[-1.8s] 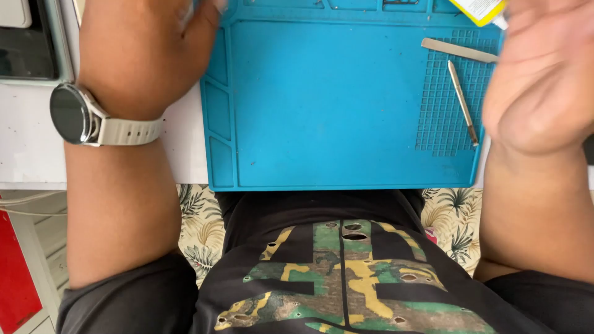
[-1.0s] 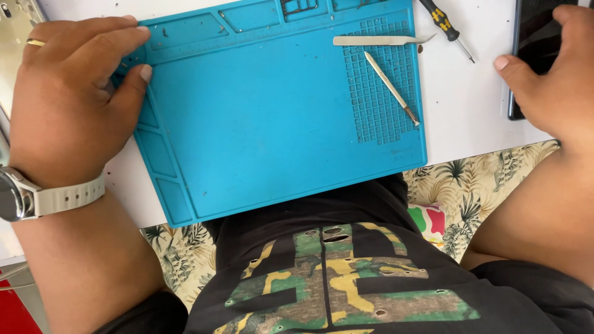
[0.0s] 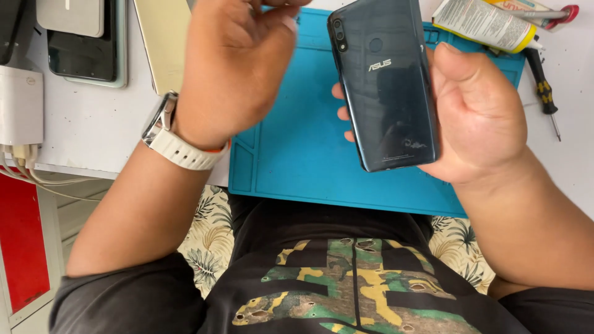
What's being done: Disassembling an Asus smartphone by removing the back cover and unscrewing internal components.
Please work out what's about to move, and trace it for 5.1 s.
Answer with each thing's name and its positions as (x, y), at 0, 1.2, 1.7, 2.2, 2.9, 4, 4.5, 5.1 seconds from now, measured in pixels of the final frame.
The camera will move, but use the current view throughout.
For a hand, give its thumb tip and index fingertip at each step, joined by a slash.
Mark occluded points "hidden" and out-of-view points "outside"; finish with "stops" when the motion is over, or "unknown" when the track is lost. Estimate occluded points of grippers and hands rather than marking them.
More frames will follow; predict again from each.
Asus smartphone with cracked screen: (385, 82) (351, 61) (352, 67) (356, 64) (343, 53) (338, 49) (332, 47) (345, 64)
small black SIM tray: (411, 45) (411, 45) (411, 45) (411, 45) (411, 45) (413, 57) (432, 119) (401, 125)
left hand: (296, 31)/outside (336, 56)/(358, 24) (342, 57)/(358, 30) (350, 59)/(363, 24) (337, 43)/(347, 8) (331, 35)/(338, 9) (325, 28)/(339, 6) (343, 55)/(354, 30)
right hand: (441, 52)/(357, 59) (408, 153)/(405, 106) (391, 144)/(398, 115) (381, 140)/(390, 109) (423, 59)/(420, 38) (428, 61)/(436, 58) (433, 123)/(459, 122) (396, 144)/(419, 118)

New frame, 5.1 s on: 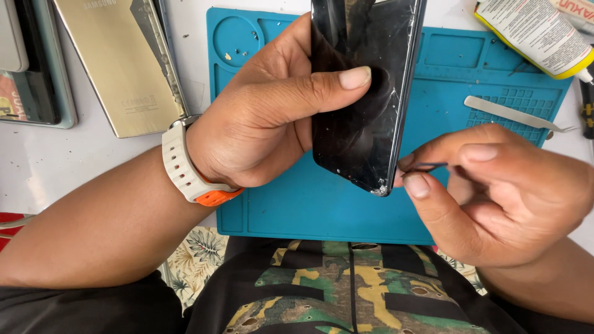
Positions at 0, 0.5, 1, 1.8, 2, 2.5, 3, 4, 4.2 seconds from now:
Asus smartphone with cracked screen: (364, 88) (366, 87) (374, 80) (384, 74) (401, 84) (412, 112) (372, 88) (391, 133) (389, 136)
small black SIM tray: (427, 167) (409, 158) (412, 143) (422, 137) (435, 133) (506, 98) (419, 91) hidden hidden
left hand: (363, 81)/(380, 40) (369, 88)/(378, 32) (373, 97)/(377, 10) (387, 109)/(391, 30) (393, 122)/(400, 48) (399, 152)/(411, 93) (380, 92)/(388, 63) (396, 172)/(394, 102) (393, 180)/(399, 99)
right hand: (415, 177)/(451, 157) (399, 175)/(413, 157) (396, 159)/(409, 151) (400, 148)/(418, 146) (407, 144)/(429, 150) (466, 106)/(498, 112) (410, 105)/(422, 65) (479, 119)/(480, 88) (481, 126)/(475, 104)

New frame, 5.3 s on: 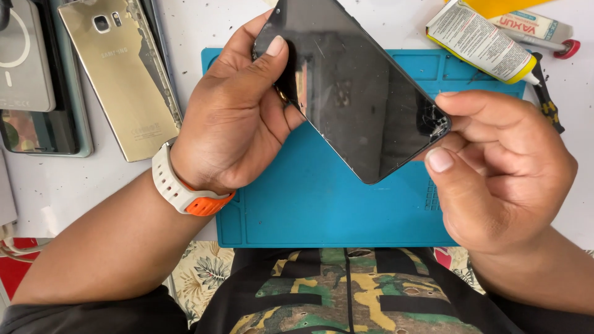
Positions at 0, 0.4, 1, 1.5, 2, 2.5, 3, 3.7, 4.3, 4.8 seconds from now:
Asus smartphone with cracked screen: (351, 85) (350, 80) (322, 105) (344, 104) (368, 134) (367, 134) (367, 145) (369, 158) (366, 163) (360, 175)
left hand: (277, 50)/(289, 17) (278, 52)/(287, 18) (307, 79)/(298, 30) (366, 182)/(288, 21) (354, 214)/(346, 56) (351, 210)/(346, 57) (346, 211)/(357, 65) (344, 234)/(362, 74) (341, 229)/(366, 82) (339, 237)/(371, 99)
right hand: (435, 143)/(450, 100) (434, 133)/(442, 101) (371, 200)/(370, 122) (355, 205)/(367, 150) (409, 147)/(427, 88) (405, 144)/(421, 94) (433, 135)/(425, 108) (456, 144)/(421, 93) (441, 150)/(413, 103) (448, 148)/(409, 106)

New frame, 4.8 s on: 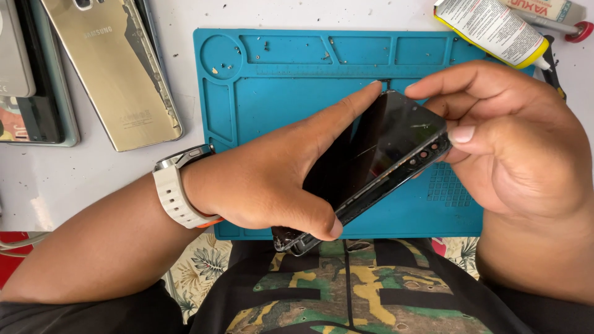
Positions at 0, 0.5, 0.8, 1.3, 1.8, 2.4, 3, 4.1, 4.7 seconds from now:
Asus smartphone with cracked screen: (362, 165) (350, 169) (360, 176) (342, 165) (326, 139) (302, 104) (279, 80) (328, 140) (331, 147)
dark Asus phone back cover: (376, 190) (366, 190) (370, 193) (362, 188) (376, 185) (395, 145) (374, 141) (384, 148) (384, 148)
left hand: (341, 229)/(375, 84) (335, 188)/(387, 101) (356, 235)/(384, 92) (341, 209)/(393, 106) (313, 175)/(387, 102) (273, 121)/(338, 86) (249, 75)/(334, 24) (306, 77)/(393, 110) (306, 82)/(403, 143)
right hand: (454, 137)/(413, 92) (475, 109)/(440, 97) (446, 116)/(439, 101) (446, 112)/(434, 105) (475, 103)/(456, 92) (445, 86)/(454, 57) (404, 85)/(407, 63) (378, 138)/(378, 132) (375, 174)/(373, 161)

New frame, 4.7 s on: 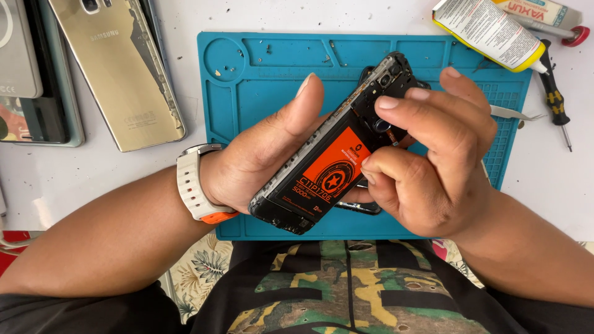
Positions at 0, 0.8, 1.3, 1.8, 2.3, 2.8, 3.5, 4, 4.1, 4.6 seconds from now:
Asus smartphone with cracked screen: (336, 148) (329, 113) (350, 118) (343, 129) (336, 114) (327, 116) (335, 124) (341, 132) (341, 137) (339, 141)
dark Asus phone back cover: (369, 176) (369, 176) (369, 176) (369, 176) (369, 176) (383, 140) (387, 130) stops
black and yellow screwdriver: (554, 99) (554, 99) (554, 99) (554, 99) (554, 99) (554, 99) (577, 92) outside (540, 121) (488, 160)
left hand: (312, 84)/(407, 145) (313, 112)/(390, 77) (351, 150)/(398, 101) (359, 115)/(385, 94) (349, 96)/(382, 79) (335, 96)/(378, 82) (342, 104)/(378, 87) (315, 65)/(386, 88) (301, 54)/(388, 86) (345, 111)/(379, 109)
right hand: (379, 175)/(377, 162) (495, 94)/(496, 84) (501, 96)/(499, 86) (576, 83)/(591, 62) (416, 170)/(432, 137) (418, 126)/(417, 112) unknown

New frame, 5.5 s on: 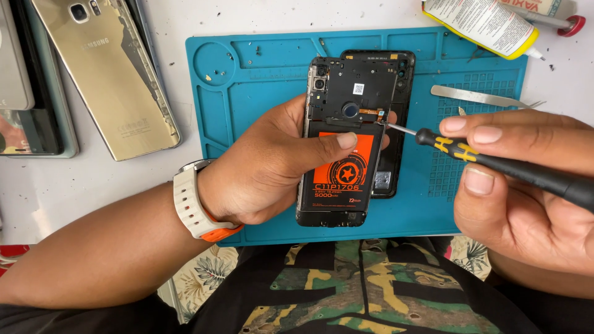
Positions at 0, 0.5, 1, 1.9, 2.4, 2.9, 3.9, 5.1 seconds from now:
Asus smartphone with cracked screen: (346, 142) (345, 144) (349, 146) (349, 154) (349, 149) (354, 148) (356, 147) (359, 142)
black and yellow screwdriver: (478, 156) (475, 160) (475, 168) (471, 151) (471, 149) (475, 154) (481, 166) (493, 154)
left hand: (355, 142)/(385, 113) (355, 142)/(383, 115) (363, 144)/(389, 118) (359, 148)/(383, 120) (361, 143)/(384, 114) (362, 147)/(387, 117) (366, 142)/(396, 111) (370, 140)/(399, 106)
right hand: (480, 161)/(485, 134) (480, 165)/(487, 139) (462, 180)/outside (459, 155)/(555, 189) (457, 161)/(557, 182) (463, 162)/(524, 135) (471, 192)/(527, 149) (483, 170)/(580, 166)

